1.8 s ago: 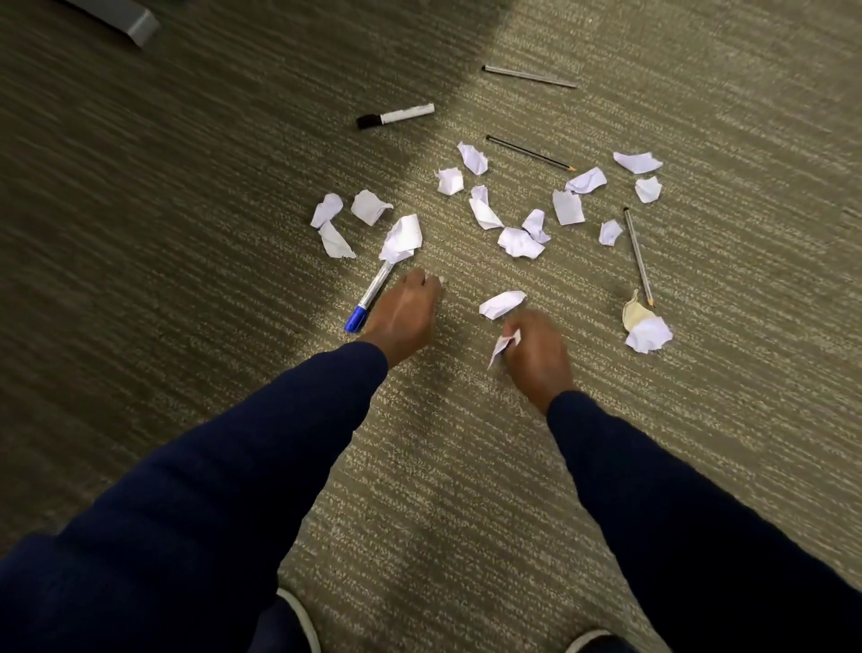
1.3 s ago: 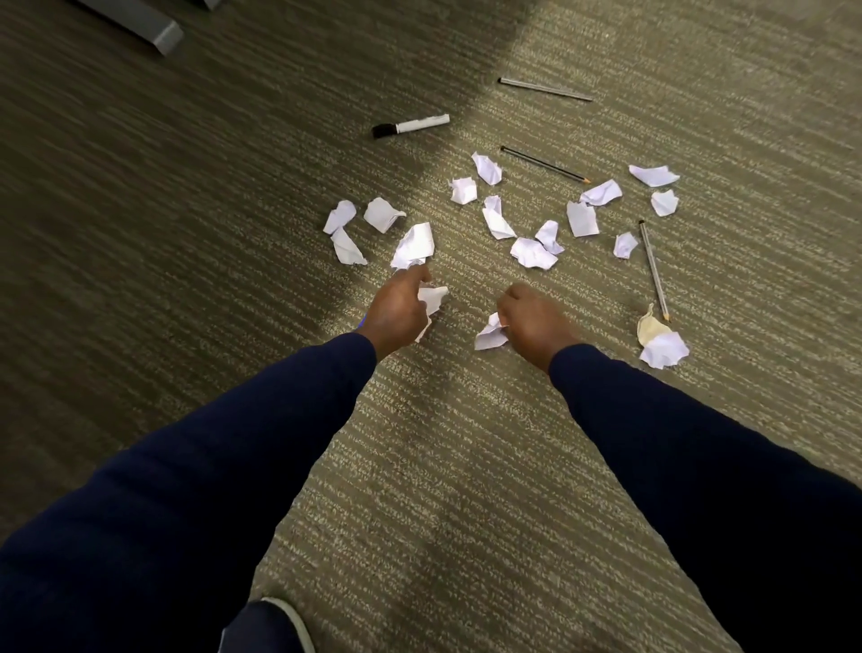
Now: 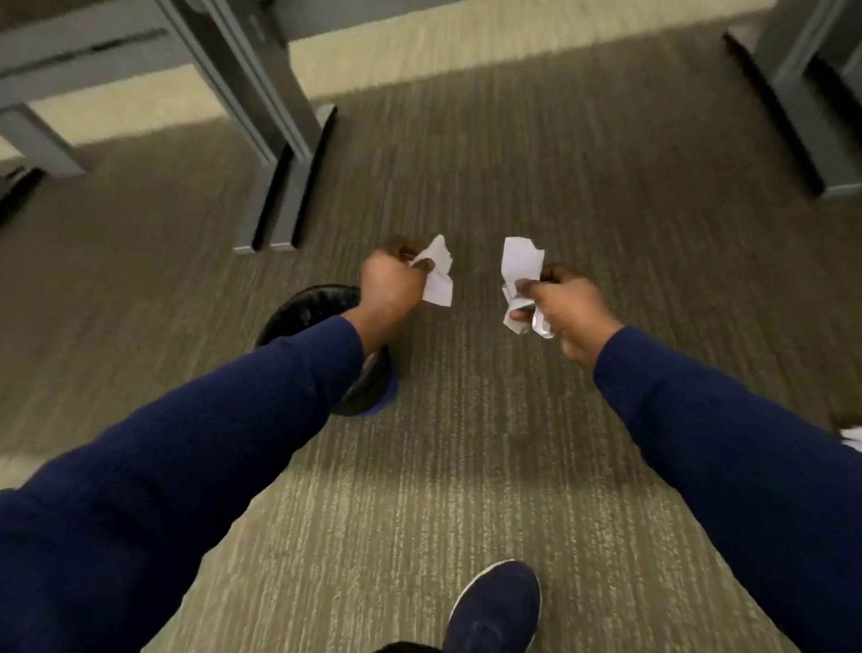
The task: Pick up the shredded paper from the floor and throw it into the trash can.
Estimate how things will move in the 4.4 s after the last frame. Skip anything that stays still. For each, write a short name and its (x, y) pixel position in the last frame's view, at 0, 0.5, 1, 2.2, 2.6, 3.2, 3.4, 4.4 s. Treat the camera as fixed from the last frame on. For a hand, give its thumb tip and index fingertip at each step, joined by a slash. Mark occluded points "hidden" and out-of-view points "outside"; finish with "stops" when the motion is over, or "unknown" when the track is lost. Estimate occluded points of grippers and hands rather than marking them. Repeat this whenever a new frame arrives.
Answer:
white paper scrap: (521, 263) (354, 292) hidden hidden hidden hidden hidden hidden
white paper scrap: (435, 272) (313, 336) hidden hidden hidden hidden hidden hidden
white paper scrap: (525, 312) (363, 332) hidden hidden hidden hidden hidden hidden
white paper scrap: outside outside outside outside outside (848, 485) outside hidden
small paper scrap: hidden hidden hidden (846, 562) (846, 562) outside outside hidden
left hand: (425, 258)/(420, 252) (298, 328)/(293, 329) (302, 323)/(305, 331) outside (843, 498)/outside (838, 464)/(861, 472) outside/(861, 457) outside
right hand: (519, 287)/(522, 282) (365, 313)/(355, 315) (348, 298)/(347, 305) outside outside outside outside outside

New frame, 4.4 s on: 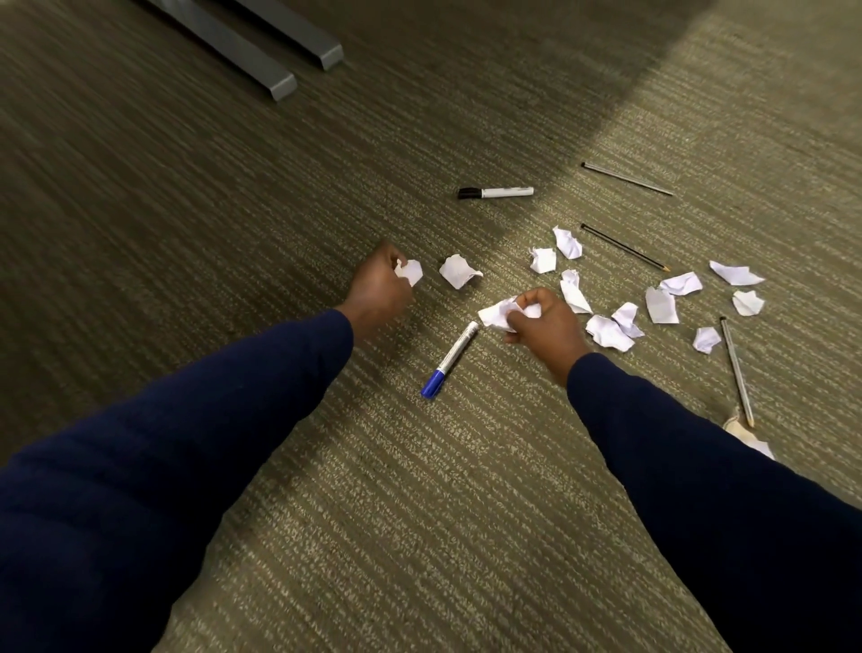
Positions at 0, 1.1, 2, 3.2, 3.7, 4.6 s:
large white paper scrap: (506, 314) outside hidden hidden hidden hidden
white paper scrap: (409, 271) outside hidden hidden hidden hidden
white paper scrap: (459, 271) (459, 271) (459, 271) (459, 271) (470, 265) (491, 288)
white paper scrap: (574, 292) (574, 292) (574, 292) (574, 292) (574, 292) (557, 286)
white paper scraps: (613, 331) (613, 331) (613, 331) (613, 331) (600, 327) (551, 303)
left hand: (404, 276)/(405, 267) outside outside (421, 295)/(416, 296) (467, 294)/(479, 269) (477, 291)/(496, 271)
right hand: (507, 314)/(515, 310) outside outside (475, 343)/(480, 336) (591, 343)/(615, 299) (541, 308)/(559, 268)

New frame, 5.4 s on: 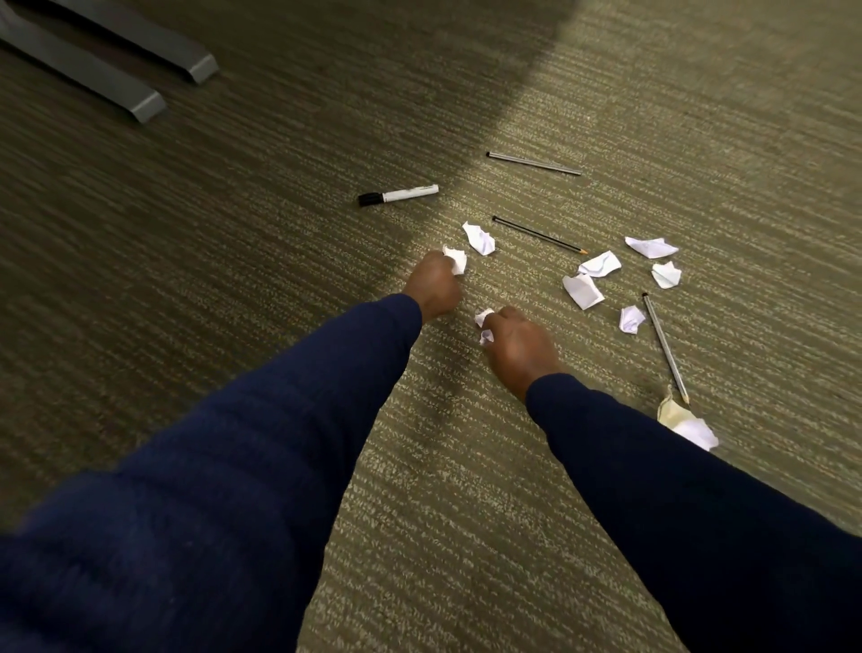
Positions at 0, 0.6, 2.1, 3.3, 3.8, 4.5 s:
white paper scrap: (359, 292) (325, 285) hidden hidden hidden hidden
white paper scrap: (455, 260) (345, 260) hidden hidden hidden hidden
white paper scrap: (485, 320) (409, 286) hidden hidden hidden hidden
white paper scraps: (485, 333) (392, 306) hidden hidden hidden hidden
left hand: (445, 288)/(447, 272) (329, 271)/(342, 264) unknown
right hand: (491, 333)/(487, 329) (393, 294)/(396, 292) unknown

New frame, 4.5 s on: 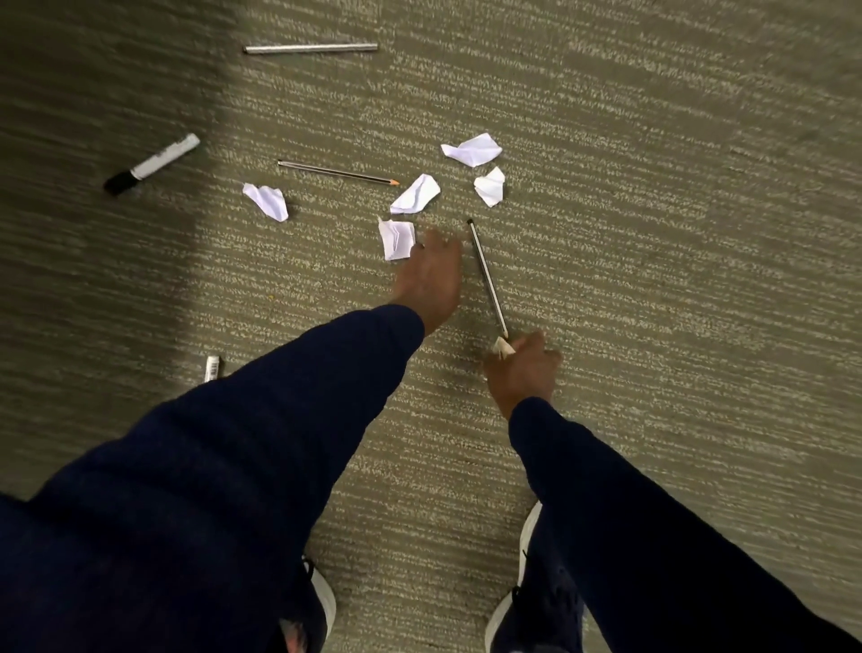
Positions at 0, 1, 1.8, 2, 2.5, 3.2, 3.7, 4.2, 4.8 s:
square paper scrap: (396, 238) (400, 239) (380, 271) (374, 281) (357, 310) (79, 637) outside hidden hidden
white paper scrap: (415, 194) (415, 194) (433, 193) (423, 206) (353, 295) (87, 601) outside hidden hidden
yellow and white paper scraps: (504, 347) (479, 189) (465, 168) (475, 172) (448, 255) (202, 502) outside outside outside
left hand: (439, 272)/(448, 250) (407, 233)/(383, 220) (417, 200)/(420, 194) (418, 210)/(413, 211) (348, 275)/(359, 291) (30, 591)/(60, 604) outside outside outside
right hand: (494, 360)/(515, 348) (474, 193)/(483, 170) (470, 171)/(472, 147) (468, 180)/(478, 169) (414, 255)/(416, 260) (39, 559)/(87, 566) outside outside outside

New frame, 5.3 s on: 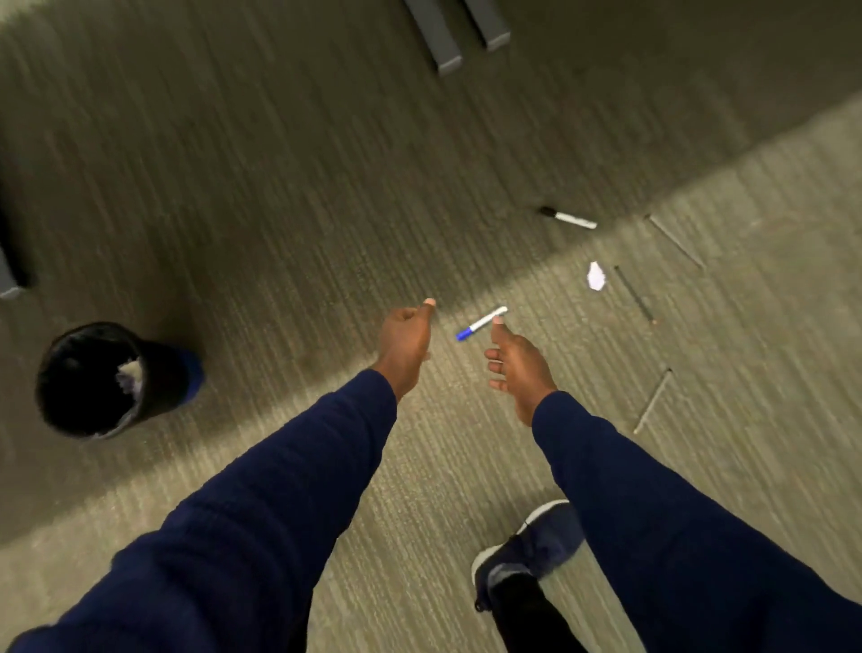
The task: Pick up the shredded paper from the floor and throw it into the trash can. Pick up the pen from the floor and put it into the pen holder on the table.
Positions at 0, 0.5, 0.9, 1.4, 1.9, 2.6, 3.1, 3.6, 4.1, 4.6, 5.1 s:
white paper scrap: (595, 276) (595, 276) (595, 276) (600, 282) (590, 295) (545, 315) (428, 341) (185, 359) hidden hidden hidden
left hand: (429, 299)/(428, 318) (628, 291)/(609, 301) (620, 303)/(601, 291) (589, 285)/(609, 272) (584, 286)/(594, 284) (546, 315)/(543, 315) (424, 344)/(424, 346) (181, 355)/(179, 368) (135, 379)/(119, 370) (161, 358)/(147, 341) (330, 330)/(320, 310)
right hand: (494, 318)/(484, 343) (689, 337)/(665, 354) (678, 336)/(674, 344) (620, 359)/(639, 346) (587, 361)/(632, 342) (582, 372)/(615, 348) (478, 376)/(507, 344) (305, 388)/(323, 353) (291, 403)/(306, 368) (300, 397)/(320, 363) (399, 381)/(429, 348)

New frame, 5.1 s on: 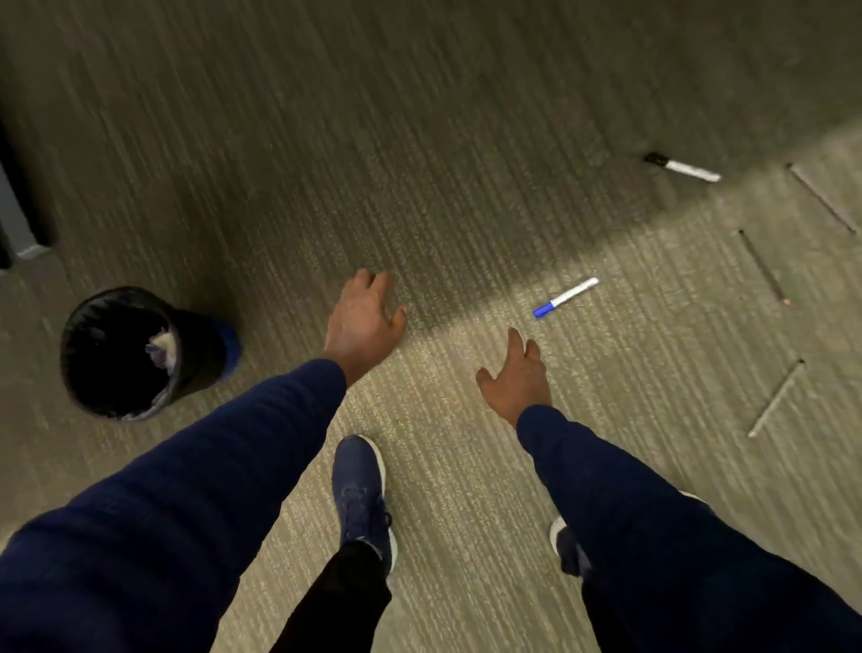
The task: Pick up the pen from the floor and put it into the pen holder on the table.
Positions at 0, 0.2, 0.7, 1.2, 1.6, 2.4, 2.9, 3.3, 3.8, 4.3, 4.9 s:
blue-capped marker: (566, 298) (566, 298) (566, 298) (572, 289) (634, 266) (695, 233) (683, 235) (657, 241) (689, 246) outside outside
clear ballpoint pen: (777, 397) (777, 397) (777, 397) (783, 388) (763, 385) (830, 322) (791, 286) (744, 251) (798, 272) outside hidden
dark orange-tipped ballpoint pen: (764, 267) (764, 267) (764, 267) (764, 267) (764, 267) (764, 267) (764, 267) (776, 279) (794, 299) outside hidden
left hand: (402, 304)/(388, 278) (516, 296)/(504, 266) (648, 312)/(639, 286) (590, 291)/(580, 285) (659, 264)/(646, 267) (700, 244)/(709, 224) (683, 247)/(691, 246) (661, 249)/(665, 255) (694, 253)/(705, 263) outside unknown
right hand: (480, 368)/(515, 328) (581, 367)/(623, 332) (761, 392)/(805, 375) (783, 392)/(797, 403) (784, 389)/(787, 394) (849, 320)/(829, 315) (812, 299)/(805, 304) (771, 267)/(779, 258) (810, 290)/(793, 289) outside unknown

